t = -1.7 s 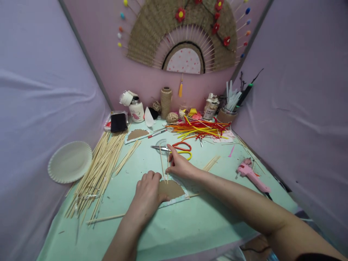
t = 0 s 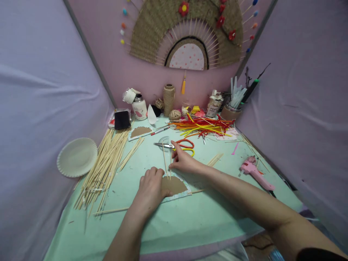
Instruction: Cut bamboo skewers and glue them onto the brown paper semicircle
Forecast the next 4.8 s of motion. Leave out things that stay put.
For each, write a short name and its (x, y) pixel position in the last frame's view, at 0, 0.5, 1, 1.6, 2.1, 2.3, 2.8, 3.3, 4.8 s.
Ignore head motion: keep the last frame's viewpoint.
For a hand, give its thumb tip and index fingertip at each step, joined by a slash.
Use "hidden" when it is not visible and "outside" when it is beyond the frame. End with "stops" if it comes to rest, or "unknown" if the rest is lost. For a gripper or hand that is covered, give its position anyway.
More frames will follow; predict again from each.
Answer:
red and yellow scissors: (179, 147) (177, 147) (183, 142) (190, 136) stops
green-handled cutting shears: (250, 91) (250, 91) (250, 91) (250, 91) (250, 87) (264, 72) (207, 104) (175, 145) (180, 149)
left hand: (168, 188)/(165, 177) (170, 167)/(165, 163) (170, 156)/(168, 158) (167, 154)/(166, 158) (167, 154)/(166, 158) (167, 155)/(166, 158) (168, 156)/(166, 158) (168, 156)/(166, 157) (168, 154)/(165, 154)
right hand: (169, 167)/(171, 140) (186, 148)/(185, 146) unknown

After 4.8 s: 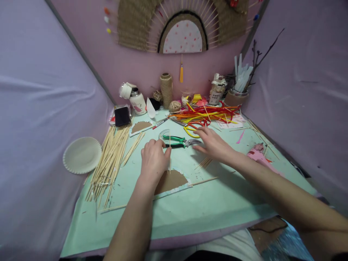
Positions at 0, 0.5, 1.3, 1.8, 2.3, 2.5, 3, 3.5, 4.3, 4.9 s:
pink hot glue gun: (259, 156) (259, 156) (264, 155) (281, 154) (233, 171) (215, 173) (197, 175) (186, 176) stops
short bamboo skewer: hidden hidden hidden (159, 147) (161, 147) (153, 149) stops
left hand: (168, 147)/(164, 148) (197, 166)/(196, 172) (196, 141)/(196, 140) (166, 153)/(164, 154) (166, 153)/(165, 154) (158, 152)/(155, 152) (158, 152)/(156, 153) (157, 153)/(155, 154) stops
right hand: (195, 146)/(192, 134) (238, 156)/(237, 151) (265, 162)/(269, 156) (275, 160)/(278, 165) (238, 175)/(228, 184) (220, 178)/(212, 189) (203, 180)/(203, 195) (195, 181)/(201, 198) stops

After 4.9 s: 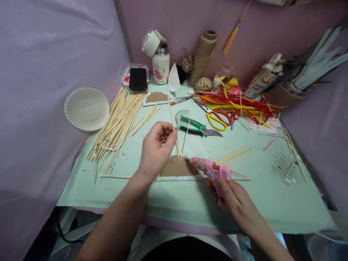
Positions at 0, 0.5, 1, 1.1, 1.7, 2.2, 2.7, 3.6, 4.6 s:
short bamboo skewer: (173, 126) (173, 126) (174, 125) (174, 126) (174, 125) (174, 126) (174, 126) (175, 127) (189, 152)
left hand: (176, 132)/(174, 132) (177, 132)/(175, 132) (177, 132)/(175, 132) (177, 132)/(174, 132) (177, 133)/(175, 133) (177, 133)/(175, 133) (177, 133)/(176, 133) (178, 133)/(176, 133) (194, 146)/(192, 146)

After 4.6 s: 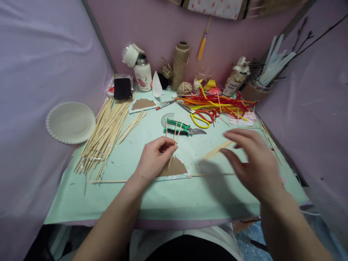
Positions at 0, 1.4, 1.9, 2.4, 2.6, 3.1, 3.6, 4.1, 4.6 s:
short bamboo skewer: (173, 152) (178, 143) stops
left hand: (177, 146)/(176, 146) (166, 165)/(163, 165) (166, 166)/(163, 162) (167, 166)/(163, 163) (167, 166)/(163, 163) (167, 166)/(163, 162) (173, 179)/(169, 152) (169, 177)/(169, 155) (170, 177)/(169, 155)
right hand: (224, 149)/(223, 135) (178, 141)/(178, 144) (178, 141)/(178, 144) (179, 142)/(177, 144) (178, 143)/(177, 145) (177, 146)/(177, 150) stops

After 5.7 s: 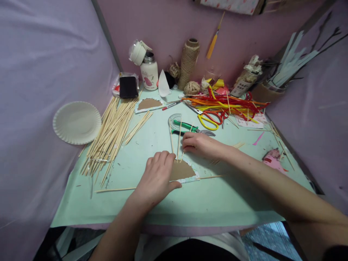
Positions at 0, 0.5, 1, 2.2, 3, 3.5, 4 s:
right hand: (184, 149)/(184, 152) (184, 148)/(184, 152) (184, 149)/(184, 153) (184, 148)/(184, 153) (184, 149)/(185, 153) (184, 149)/(183, 152) (222, 150)/(215, 148)

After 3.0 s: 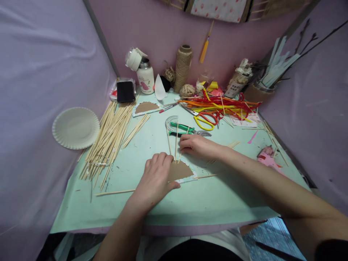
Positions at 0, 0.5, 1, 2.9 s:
pink hot glue gun: (268, 157) (268, 157) (268, 157) (307, 170)
right hand: (181, 150)/(183, 154) (181, 150)/(181, 153) (217, 149)/(211, 148) (296, 179)/(289, 172)

